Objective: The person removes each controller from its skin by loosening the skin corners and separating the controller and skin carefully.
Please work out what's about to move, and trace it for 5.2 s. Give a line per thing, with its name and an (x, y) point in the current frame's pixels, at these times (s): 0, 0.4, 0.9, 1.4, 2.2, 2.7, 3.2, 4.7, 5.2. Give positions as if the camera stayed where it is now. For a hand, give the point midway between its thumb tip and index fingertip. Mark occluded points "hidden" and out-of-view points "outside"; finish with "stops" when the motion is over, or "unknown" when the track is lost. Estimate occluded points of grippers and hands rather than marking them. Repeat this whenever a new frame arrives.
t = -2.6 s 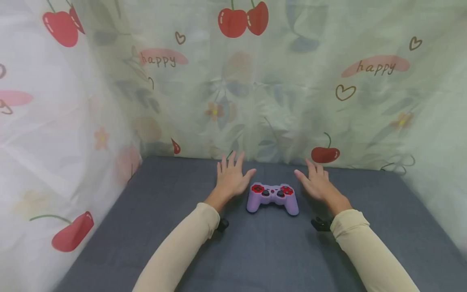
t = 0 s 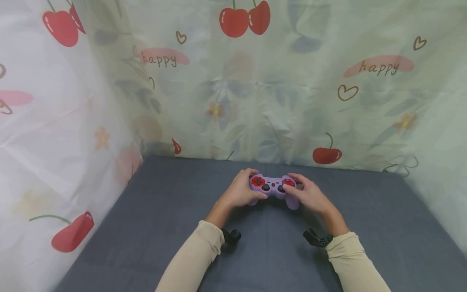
red game controller: (274, 186) (274, 182) (273, 179) (272, 175) (272, 177) (270, 180) (269, 181) (270, 194) (267, 198)
purple silicone controller skin: (274, 188) (274, 185) (273, 181) (272, 178) (272, 181) (269, 183) (268, 184) (266, 194) (263, 197)
left hand: (262, 182) (261, 178) (262, 172) (265, 169) (267, 175) (266, 178) (265, 180) (261, 193) (257, 195)
right hand: (284, 178) (285, 172) (285, 170) (284, 168) (282, 175) (279, 183) (279, 188) (278, 195) (277, 197)

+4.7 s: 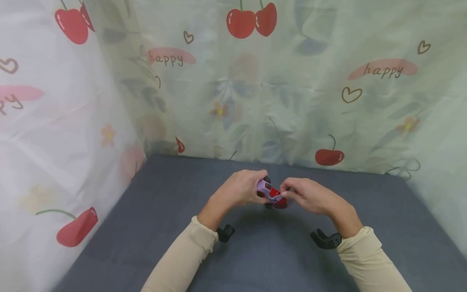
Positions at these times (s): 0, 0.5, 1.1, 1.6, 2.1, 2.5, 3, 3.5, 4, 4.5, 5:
red game controller: (274, 194) (270, 197) (271, 192) (272, 191) (269, 189) (267, 188) (266, 187) (267, 181) (269, 178) stops
purple silicone controller skin: (269, 194) (266, 196) (266, 193) (267, 192) (266, 192) (264, 191) (264, 190) (265, 185) (267, 182) stops
left hand: (265, 193) (261, 194) (261, 190) (262, 188) (259, 188) (258, 186) (257, 183) (258, 176) (261, 177) stops
right hand: (281, 195) (281, 197) (284, 196) (287, 203) (289, 202) (288, 202) (287, 205) (283, 197) (281, 190) (286, 183) (287, 173)

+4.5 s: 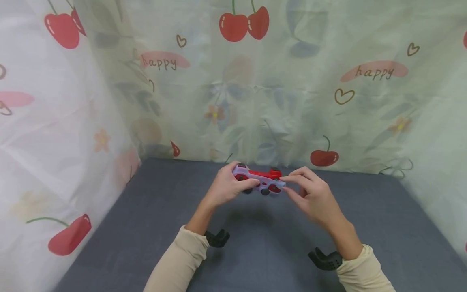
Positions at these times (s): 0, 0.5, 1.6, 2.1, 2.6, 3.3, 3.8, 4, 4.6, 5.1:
red game controller: (260, 178) (263, 179) (273, 185) (272, 190) (275, 196) (277, 199) (278, 201) (277, 200) (280, 200) (285, 197)
purple silicone controller skin: (261, 182) (263, 184) (271, 189) (272, 195) (275, 200) (277, 202) (277, 203) (277, 201) (278, 201) (282, 199)
left hand: (253, 176) (256, 177) (265, 180) (265, 186) (269, 192) (269, 191) (266, 186) (265, 184) stops
right hand: (281, 185) (282, 175) (281, 181) (281, 184) (281, 186) (283, 190) (285, 192) (284, 192) (287, 193) (291, 192)

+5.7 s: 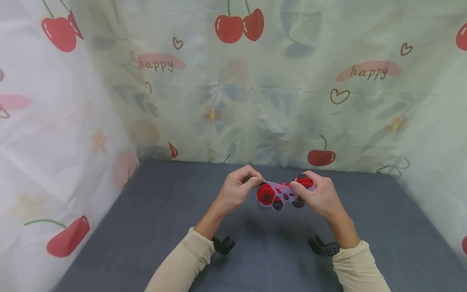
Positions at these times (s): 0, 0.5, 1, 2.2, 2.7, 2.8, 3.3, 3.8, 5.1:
red game controller: (285, 191) (286, 185) (286, 181) (281, 182) (275, 184) (275, 184) (271, 183) (271, 181) (268, 185)
purple silicone controller skin: (282, 195) (284, 190) (282, 187) (279, 187) (275, 190) (274, 190) (271, 188) (269, 186) (267, 191)
right hand: (292, 184) (299, 179) (298, 177) (292, 179) (286, 179) (284, 178) (284, 171) (278, 180) (278, 197)

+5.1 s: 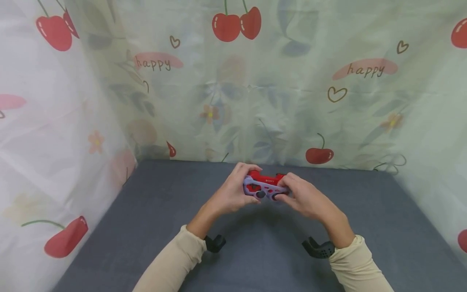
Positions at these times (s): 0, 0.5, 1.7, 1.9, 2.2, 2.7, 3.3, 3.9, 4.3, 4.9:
red game controller: (266, 183) (266, 174) (266, 168) (265, 166) (265, 165) (261, 165) (271, 177) (272, 175) (271, 175) (269, 180)
purple silicone controller skin: (266, 190) (265, 182) (264, 174) (264, 172) (265, 171) (261, 173) (269, 186) (272, 184) (274, 184) (274, 190)
left hand: (259, 184) (258, 174) (258, 168) (258, 166) (259, 166) (255, 168) (262, 177) (262, 175) (266, 182) (264, 189)
right hand: (276, 195) (275, 189) (271, 178) (273, 177) (271, 179) (281, 173) (283, 171) (282, 170) (283, 168) (280, 173)

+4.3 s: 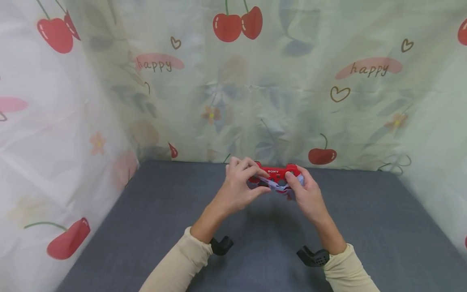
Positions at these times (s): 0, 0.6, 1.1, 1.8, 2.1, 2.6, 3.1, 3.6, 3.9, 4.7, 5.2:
red game controller: (273, 176) (271, 181) (275, 183) (276, 179) (278, 176) (280, 172) (281, 167) (281, 168) (279, 172) stops
left hand: (268, 183) (266, 190) (269, 190) (269, 193) (269, 188) (271, 183) (268, 173) (264, 167) (263, 170) (258, 175) (257, 182)
right hand: (285, 169) (282, 174) (283, 175) (288, 172) (290, 170) stops

